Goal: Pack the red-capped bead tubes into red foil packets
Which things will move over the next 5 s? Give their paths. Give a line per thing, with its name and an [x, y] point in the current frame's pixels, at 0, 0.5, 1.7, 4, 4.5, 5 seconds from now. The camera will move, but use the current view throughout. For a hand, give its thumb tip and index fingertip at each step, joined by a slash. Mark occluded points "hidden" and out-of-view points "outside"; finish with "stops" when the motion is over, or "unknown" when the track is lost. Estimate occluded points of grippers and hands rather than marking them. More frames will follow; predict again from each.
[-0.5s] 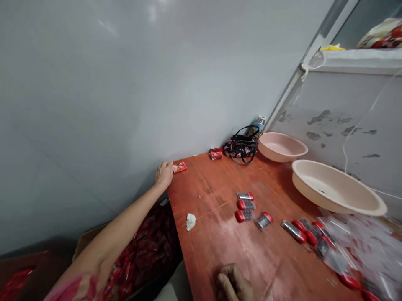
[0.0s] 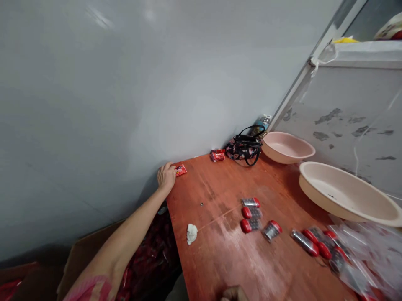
small stack of red foil packets: [180, 170] [186, 173] [223, 266] stops
red-capped bead tube: hidden hidden hidden hidden [366, 288] [318, 270]
left hand: [176, 170]/[178, 168] [182, 174]/[181, 175] [211, 270]/[214, 249] unknown

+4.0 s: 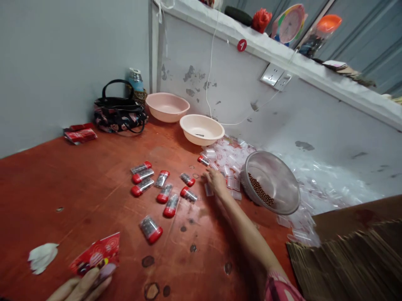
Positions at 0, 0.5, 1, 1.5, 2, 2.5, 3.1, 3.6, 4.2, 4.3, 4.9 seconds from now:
red foil packet: hidden hidden hidden [78, 266] [79, 274] [82, 276] [75, 275] [92, 266] [83, 274] [84, 274] [76, 282]
red-capped bead tube: [203, 161] [203, 161] [203, 160] [118, 276] [103, 293] [102, 294] [100, 296] [109, 281] [106, 290] [105, 293] outside
red-capped bead tube: hidden [210, 178] [192, 185] stops
right hand: [206, 174]/[207, 171] [210, 180]/[212, 177] [204, 162]/[205, 163] [126, 282]/[124, 286] outside [110, 299]/outside [110, 292]/[106, 300] [115, 284]/[112, 288] [115, 286]/[113, 290] [114, 288]/[112, 297] [112, 300]/[110, 287]

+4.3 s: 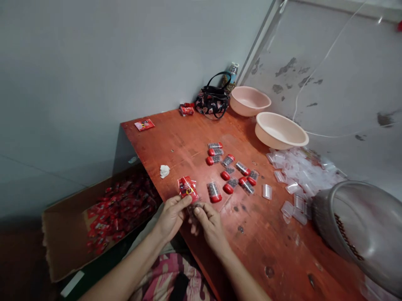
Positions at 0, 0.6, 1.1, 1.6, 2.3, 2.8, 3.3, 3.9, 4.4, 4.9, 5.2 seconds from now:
red foil packet: [187, 188] [182, 190] [146, 199] hidden hidden hidden hidden hidden hidden hidden hidden
red foil packet: hidden hidden hidden hidden [190, 193] [182, 195] [185, 187] [189, 187] [190, 187] [192, 189] [193, 190]
red-capped bead tube: [214, 192] [214, 192] [214, 192] [214, 192] [214, 193] [214, 193] [197, 206] stops
left hand: [193, 198]/[197, 202] [188, 201]/[191, 206] [149, 210]/[160, 207] [187, 197]/[188, 186] [188, 195]/[193, 197] [181, 192]/[181, 197] [182, 187]/[182, 186] [193, 196]/[194, 196] [195, 197]/[196, 201] unknown
right hand: [197, 207]/[192, 212] [196, 213]/[193, 206] [179, 216]/[185, 215] [196, 205]/[198, 211] [194, 190]/[195, 183] [220, 189]/[214, 187] [198, 218]/[201, 217] [195, 216]/[199, 215] [197, 211]/[200, 211] stops

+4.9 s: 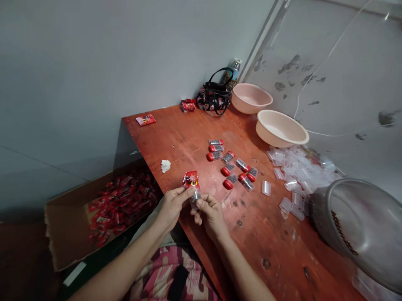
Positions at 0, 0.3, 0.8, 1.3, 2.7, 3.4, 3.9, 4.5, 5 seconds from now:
red foil packet: [192, 183] [193, 185] [194, 188] [185, 191] hidden hidden hidden hidden hidden
red foil packet: hidden hidden hidden hidden [194, 193] [186, 183] [189, 182] [196, 181] [196, 180]
red-capped bead tube: [230, 181] [230, 181] [230, 181] [230, 181] [230, 181] [207, 197] [202, 198] stops
right hand: [198, 200]/[199, 203] [197, 203]/[199, 204] [199, 201]/[202, 205] [193, 202]/[194, 203] [211, 187]/[209, 180] [210, 205]/[207, 207] [203, 206]/[200, 206] [200, 206]/[198, 205] [202, 203]/[199, 206]

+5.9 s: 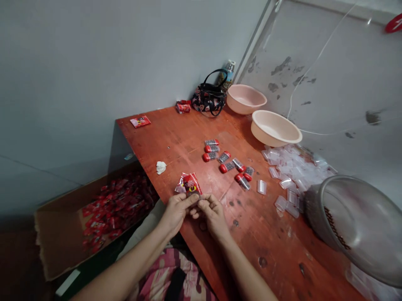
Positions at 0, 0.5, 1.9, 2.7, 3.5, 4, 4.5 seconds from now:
red foil packet: hidden hidden [193, 189] [187, 181] [194, 181] stops
red-capped bead tube: [242, 181] [242, 181] [242, 181] [200, 197] [198, 201] stops
left hand: [197, 195]/[198, 199] [152, 201]/[153, 194] [194, 191]/[194, 195] [187, 183]/[187, 182] [198, 189]/[200, 197] stops
right hand: [200, 201]/[200, 200] [193, 197]/[197, 199] [215, 183]/[214, 178] [203, 205]/[199, 205] [202, 202]/[196, 205] [203, 199]/[197, 206] [205, 196]/[198, 206]

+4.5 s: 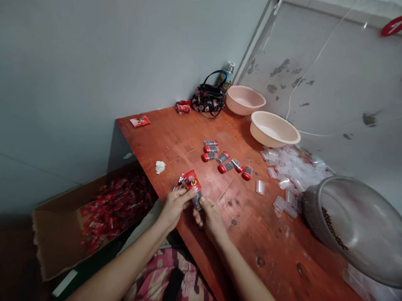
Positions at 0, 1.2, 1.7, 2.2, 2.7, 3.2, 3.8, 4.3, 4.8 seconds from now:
red foil packet: [190, 181] [186, 186] [183, 184] [185, 184] [184, 184] [183, 189] [184, 187] [192, 199] [182, 182]
red-capped bead tube: [196, 199] [191, 204] [188, 202] [190, 201] [189, 202] [185, 207] [186, 203] [187, 201] [187, 198]
left hand: [196, 191]/[197, 197] [192, 195]/[194, 204] [187, 192]/[191, 199] [189, 195]/[191, 202] [188, 196]/[191, 204] [190, 195]/[194, 199] [189, 198]/[189, 205] [194, 208]/[185, 215] [187, 192]/[190, 193]
right hand: [203, 196]/[196, 206] [200, 200]/[192, 211] [193, 202]/[188, 208] [196, 199]/[190, 210] [196, 199]/[190, 210] [192, 202]/[186, 212] [192, 202]/[187, 209] [194, 187]/[192, 187] [196, 201]/[195, 195]

